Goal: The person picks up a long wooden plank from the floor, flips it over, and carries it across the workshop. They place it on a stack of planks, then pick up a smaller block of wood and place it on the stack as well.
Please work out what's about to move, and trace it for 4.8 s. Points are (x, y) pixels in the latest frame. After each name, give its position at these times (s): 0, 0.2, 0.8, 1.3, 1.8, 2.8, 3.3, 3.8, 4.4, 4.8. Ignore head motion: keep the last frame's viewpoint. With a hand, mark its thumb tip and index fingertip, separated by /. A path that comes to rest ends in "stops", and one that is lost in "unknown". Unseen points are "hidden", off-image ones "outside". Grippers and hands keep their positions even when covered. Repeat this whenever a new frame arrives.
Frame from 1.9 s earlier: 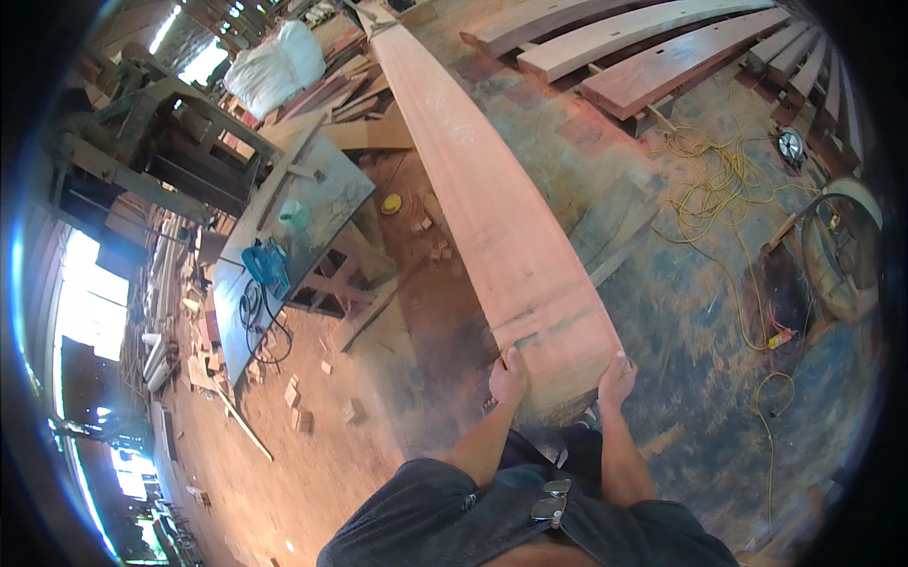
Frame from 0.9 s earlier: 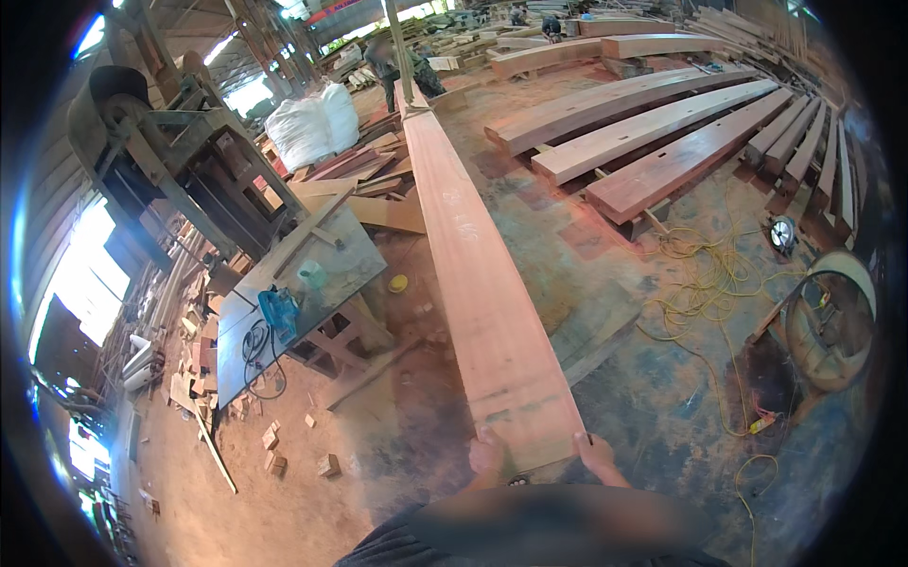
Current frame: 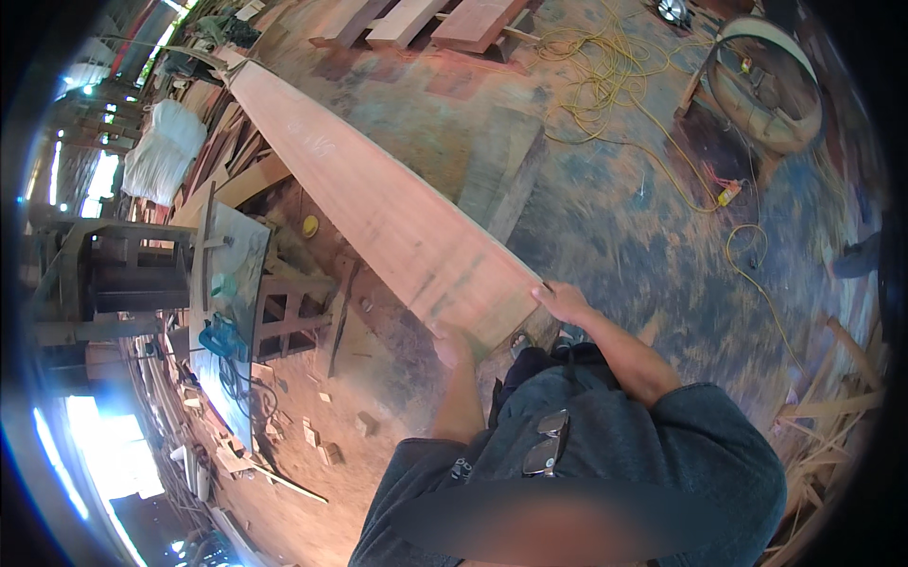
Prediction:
long reddish wooden plank: (372, 196) (350, 187) (339, 180) (340, 179) (338, 181) (347, 173) (354, 188) (350, 193) (353, 200) (351, 192)
left hand: (436, 321)/(444, 337) (442, 320)/(446, 336) (441, 320)/(450, 334) (442, 321)/(451, 333) (440, 323)/(453, 331) (464, 331)/(443, 350) (473, 323)/(457, 337) (489, 333)/(461, 336) (504, 384)/(488, 373) (502, 422)/(509, 430)
right hand: (536, 291)/(542, 287) (538, 290)/(543, 293) (539, 286)/(543, 283) (543, 284)/(546, 280) (544, 282)/(548, 277) (678, 273)/(678, 283) (658, 250)/(661, 258) (535, 288)/(531, 260) (521, 305)/(529, 269) (516, 305)/(523, 274)

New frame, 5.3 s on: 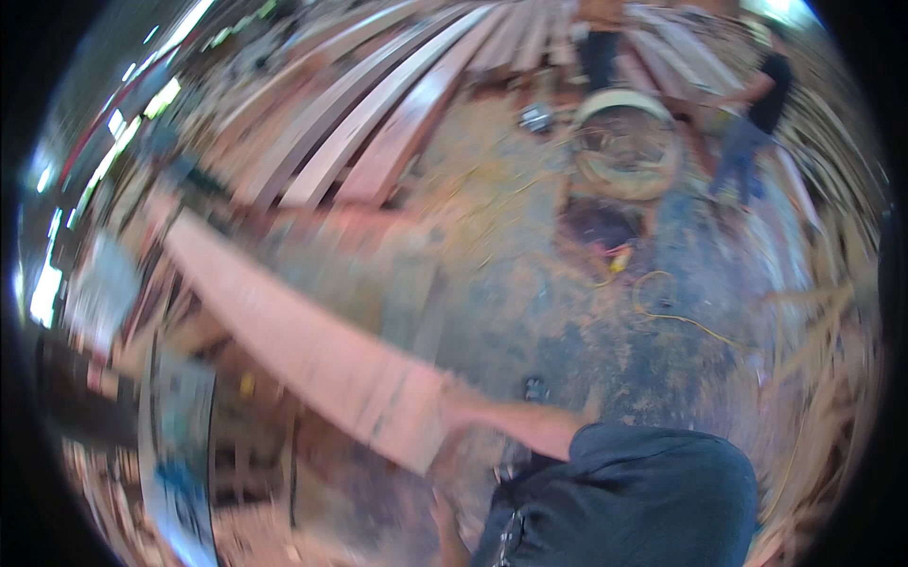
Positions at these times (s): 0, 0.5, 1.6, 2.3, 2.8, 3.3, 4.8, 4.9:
long reddish wooden plank: (291, 329) (290, 339) (303, 352) (307, 334) (289, 336) (273, 318) (295, 334) (294, 335)
left hand: (422, 478)/(438, 481) (425, 461)/(409, 470) outside (400, 429)/(378, 456) (399, 437)/(382, 467) (412, 438)/(393, 467) (392, 435)/(396, 459) (392, 434)/(396, 458)
right hand: (450, 405)/(450, 384) (456, 410)/(452, 379) (457, 409)/(453, 387) (472, 340)/(465, 326) (434, 307)/(420, 303) (470, 362)/(475, 359) (450, 380)/(448, 357) (448, 383)/(444, 357)

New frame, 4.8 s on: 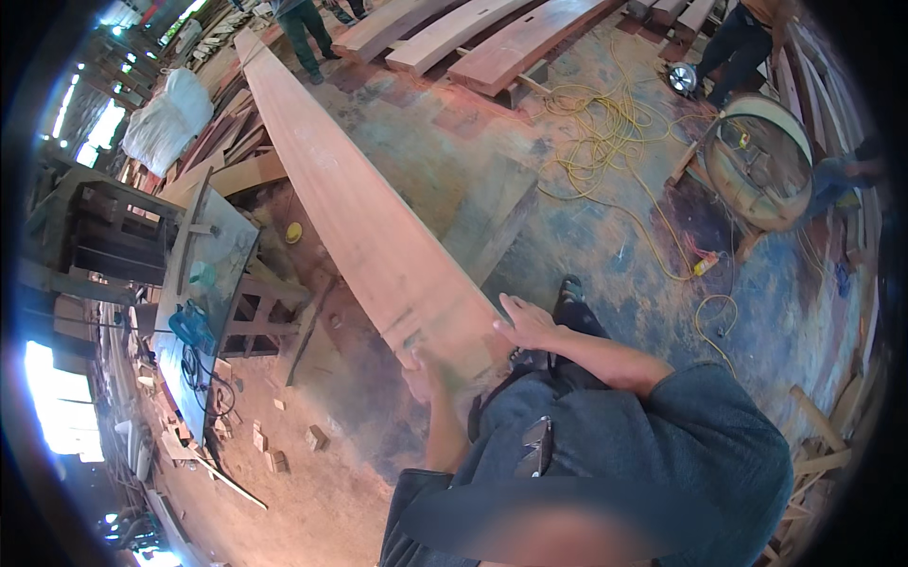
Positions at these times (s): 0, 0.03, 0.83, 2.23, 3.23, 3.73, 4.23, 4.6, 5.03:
long reddish wooden plank: (355, 213) (354, 213) (352, 215) (335, 186) stops
right hand: (500, 321)/(507, 293) (497, 323)/(504, 292) (498, 356)/(502, 318) (499, 360)/(502, 320) (500, 359)/(505, 319) (499, 359)/(503, 318) (501, 359)/(505, 318) (503, 359)/(504, 320) (530, 345)/(532, 315)

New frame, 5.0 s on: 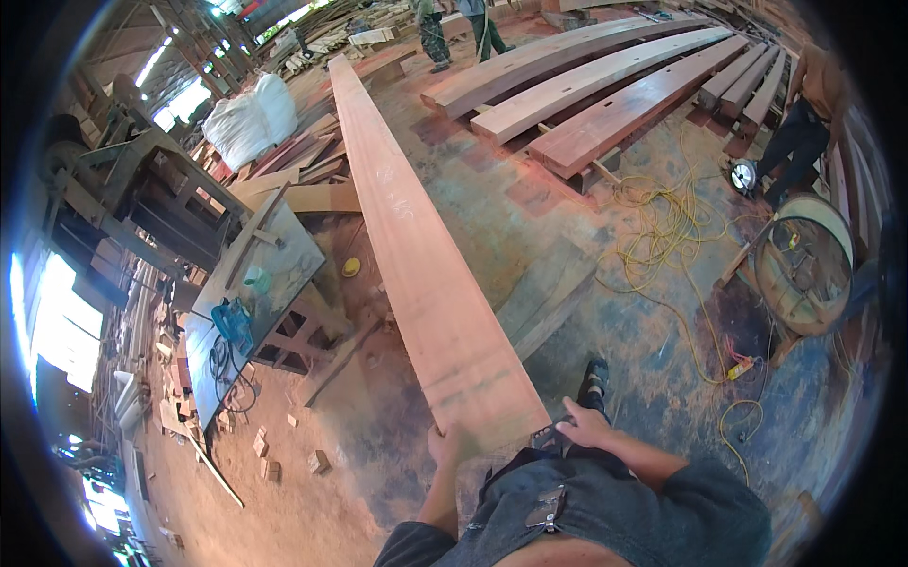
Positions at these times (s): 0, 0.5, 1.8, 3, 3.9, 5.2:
left hand: (454, 422)/(444, 424) (438, 446)/(432, 445) (459, 447)/(451, 449) (432, 442)/(426, 442) (459, 429)/(444, 431) (471, 429)/(452, 426)
right hand: (561, 427)/(568, 399) (551, 418)/(562, 405) (547, 420)/(553, 423) (628, 470)/(629, 475) (663, 508)/(654, 518) (667, 496)/(659, 505)

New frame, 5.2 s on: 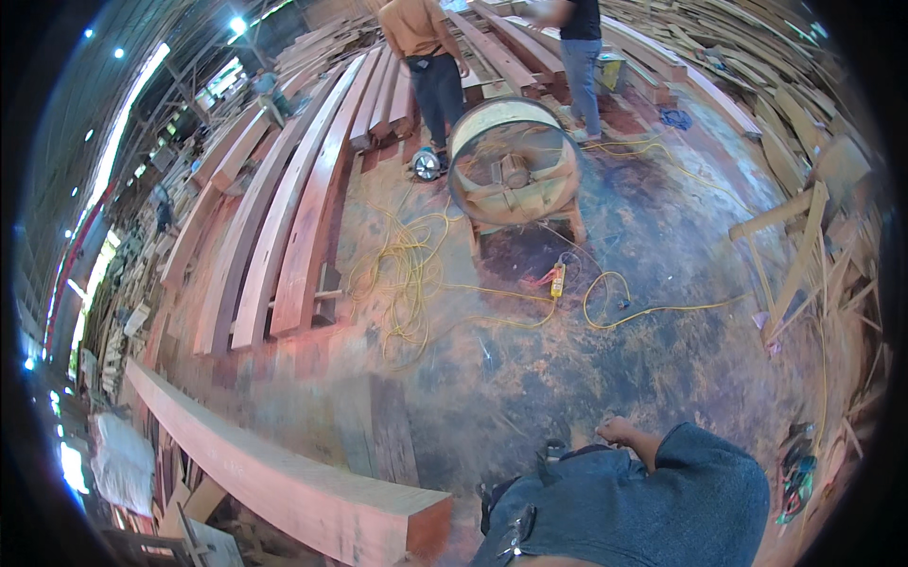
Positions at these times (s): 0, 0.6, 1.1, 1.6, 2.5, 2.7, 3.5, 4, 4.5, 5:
long reddish wooden plank: (255, 475) (264, 486) (271, 490) (270, 487) (270, 488) (273, 484) (234, 450) (234, 450) hidden hidden
left hand: (412, 550)/(402, 558) (414, 555)/(408, 563) (415, 555)/(409, 562) (416, 552)/(411, 562) (420, 556)/(412, 563) (423, 562)/outside (416, 462)/(409, 469) (409, 364)/(405, 371) (394, 331)/(392, 337) (388, 346)/(386, 352)
right hand: (596, 431)/(604, 439) (602, 433)/(613, 435) (601, 433)/(610, 435) (600, 429)/(610, 432) (592, 434)/(604, 441) (579, 422)/(591, 429) (495, 349)/(506, 354) (474, 297)/(486, 304) (481, 314)/(492, 324) (468, 314)/(479, 325)

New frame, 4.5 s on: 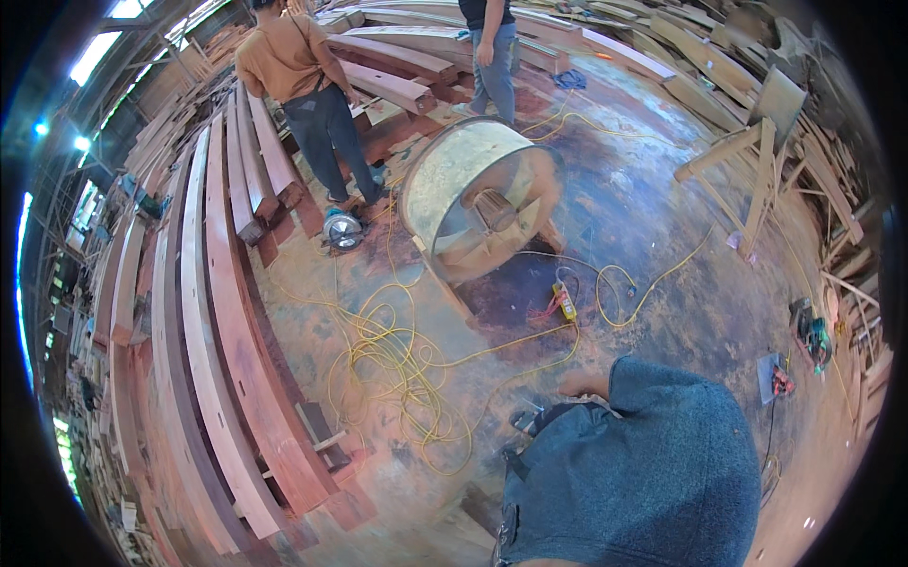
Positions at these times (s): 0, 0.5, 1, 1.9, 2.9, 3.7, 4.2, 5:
left hand: (490, 469)/(487, 474) (490, 485)/(489, 489) (508, 506)/(508, 510) (572, 427)/(572, 435) (632, 245)/(633, 251) (642, 163)/(644, 165) (630, 93)/(632, 95) (675, 101)/(676, 106)
right hand: (557, 392)/(569, 394) (548, 402)/(560, 403) (585, 411)/(595, 411) (696, 365)/(692, 374) (726, 286)/(723, 296) (707, 162)/(707, 171) (706, 133)/(705, 142) (716, 103)/(717, 108)

